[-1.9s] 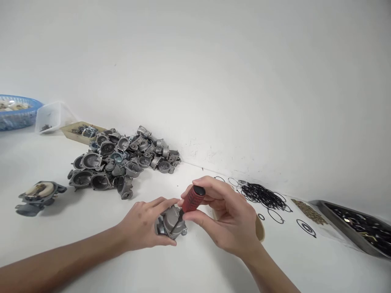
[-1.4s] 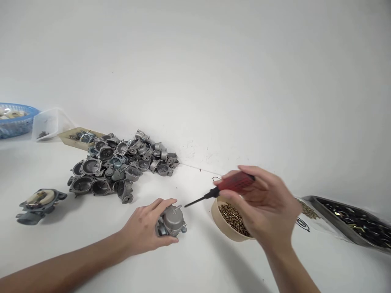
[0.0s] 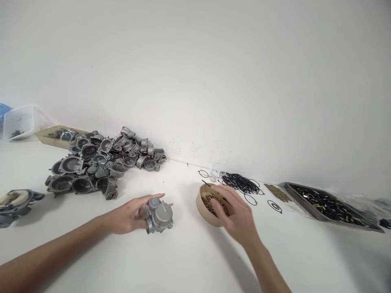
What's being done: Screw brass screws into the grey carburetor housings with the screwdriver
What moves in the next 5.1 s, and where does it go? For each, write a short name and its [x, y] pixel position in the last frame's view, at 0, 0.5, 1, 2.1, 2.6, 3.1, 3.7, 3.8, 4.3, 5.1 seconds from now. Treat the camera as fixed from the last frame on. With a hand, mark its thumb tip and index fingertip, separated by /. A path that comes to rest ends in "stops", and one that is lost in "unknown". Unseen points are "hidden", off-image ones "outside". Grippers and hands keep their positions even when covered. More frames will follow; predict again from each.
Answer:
red-handled screwdriver: [219, 195] [234, 202] stops
grey carburetor with cover on: [160, 216] [161, 221] [171, 217] [286, 216] [288, 219] [292, 223] outside stops
grey carburetor body with cream float: [15, 205] [15, 205] [15, 205] [15, 205] [72, 213] [119, 220] [169, 210] [171, 210] [171, 208] [169, 213]
grey carburetor bowl cover: hidden hidden hidden hidden hidden hidden hidden [151, 145] [150, 143] [190, 200]
left hand: [152, 224]/[163, 195] [155, 217]/[160, 219] [155, 211]/[159, 213] unknown
right hand: [213, 201]/[209, 190] [164, 239]/[162, 215] [177, 229]/[173, 218] [278, 210]/[290, 212] unknown

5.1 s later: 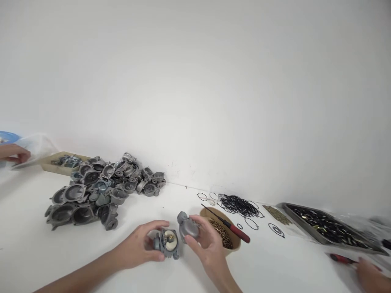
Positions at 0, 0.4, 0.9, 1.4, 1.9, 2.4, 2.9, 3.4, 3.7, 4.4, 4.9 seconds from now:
red-handled screwdriver: [230, 225] [230, 225] [226, 226] [223, 227] [237, 217] [233, 220] [239, 220] [233, 229] [216, 241] [193, 250] [193, 249]
grey carburetor body with cream float: [167, 243] [162, 246] [162, 248] [162, 251] [162, 249] [162, 250] [161, 254] [161, 253] [162, 253] [158, 249] [157, 250]
grey carburetor bowl cover: [188, 226] [170, 233] [167, 239] [167, 243] [168, 241] [166, 242] [165, 241] stops
brass screw: hidden hidden hidden hidden hidden hidden hidden [181, 248] [159, 276] stops
left hand: [163, 261]/[169, 227] [162, 259]/[167, 222] [160, 260]/[163, 221] [157, 261]/[160, 223] [158, 259]/[161, 222] [158, 253]/[163, 224] [157, 242]/[162, 225] [157, 239]/[162, 227] [154, 232]/[160, 224] [160, 252]/[165, 230] [158, 255]/[165, 230]
right hand: [187, 232]/[189, 217] [164, 247]/[171, 224] [202, 228]/[200, 213] [226, 231]/[229, 234] [236, 208]/[240, 216] [230, 210]/[234, 219] [239, 208]/[243, 218] [236, 213]/[238, 222] [216, 222]/[220, 235] [193, 233]/[198, 245] [194, 230]/[198, 244]

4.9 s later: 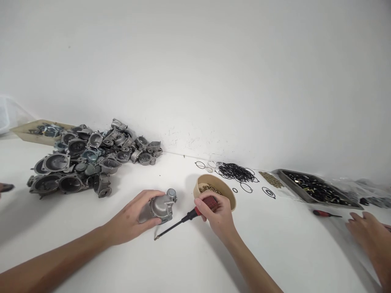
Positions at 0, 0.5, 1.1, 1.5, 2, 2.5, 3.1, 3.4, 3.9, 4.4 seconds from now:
red-handled screwdriver: [192, 214] [206, 208] [214, 200] [214, 199] [214, 198] [214, 198] [212, 200] [211, 200] [210, 200] [219, 174]
brass screw: [156, 238] [166, 229] [171, 212] [172, 212] [172, 209] [172, 208] [171, 212] [171, 211] [171, 211] hidden
right hand: [194, 197]/[198, 208] [214, 189]/[213, 200] [222, 184]/[220, 194] [221, 184]/[220, 193] [221, 183]/[220, 193] [222, 183]/[220, 193] [220, 185]/[218, 194] [218, 185]/[218, 195] [216, 185]/[216, 196] [225, 163]/[233, 153]

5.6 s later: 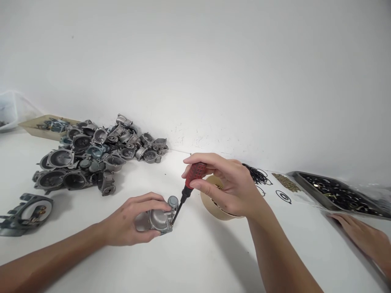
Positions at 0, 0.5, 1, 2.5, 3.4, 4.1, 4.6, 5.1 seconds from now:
red-handled screwdriver: [188, 189] [185, 202] [186, 204] [187, 200] [185, 203] [186, 202] [187, 205] [183, 205]
right hand: [190, 182]/[183, 165] [192, 197]/[176, 181] [188, 208]/[175, 180] [184, 206]/[174, 177] [187, 204]/[171, 180] [187, 201]/[174, 177] [184, 217]/[173, 189] [185, 205]/[171, 182]

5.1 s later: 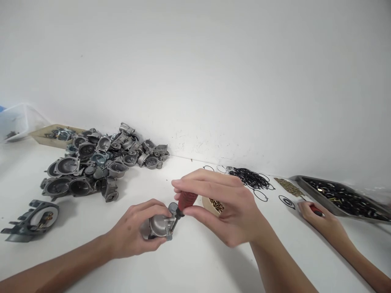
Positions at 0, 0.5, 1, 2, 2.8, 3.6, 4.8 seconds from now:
red-handled screwdriver: [182, 208] [182, 208] [183, 206] [182, 209] [181, 206] [229, 171] [226, 173]
left hand: [163, 235]/[171, 217] [162, 235]/[170, 217] [162, 235]/[170, 217] [162, 235]/[170, 218] [162, 235]/[170, 218] [162, 243]/[163, 215] [162, 231]/[161, 209]
right hand: [184, 208]/[171, 187] [188, 208]/[172, 186] [184, 216]/[172, 188] [183, 211]/[167, 186] [177, 215]/[166, 194] [228, 167]/[229, 156] [225, 169]/[223, 165]

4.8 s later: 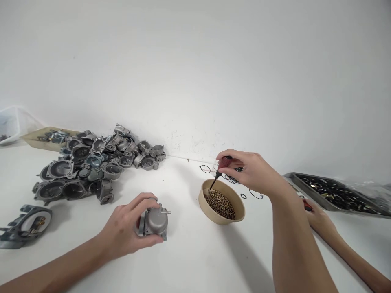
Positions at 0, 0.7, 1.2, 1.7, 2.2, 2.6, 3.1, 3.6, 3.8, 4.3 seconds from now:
red-handled screwdriver: [220, 171] [221, 184] [194, 217] [184, 220] [182, 222] [181, 224] [181, 222] [175, 222] [185, 215] [183, 206]
brass screw: hidden [193, 191] [162, 218] [160, 225] [163, 226] [165, 228] [166, 227] [161, 228] stops
right hand: [219, 167]/[217, 164] [235, 184]/[226, 183] [222, 215]/[202, 233] [212, 211]/[190, 231] [213, 212]/[190, 232] [212, 216]/[188, 233] [213, 217]/[188, 239] [193, 222]/[181, 227] [195, 212]/[178, 210] [189, 203]/[175, 194]

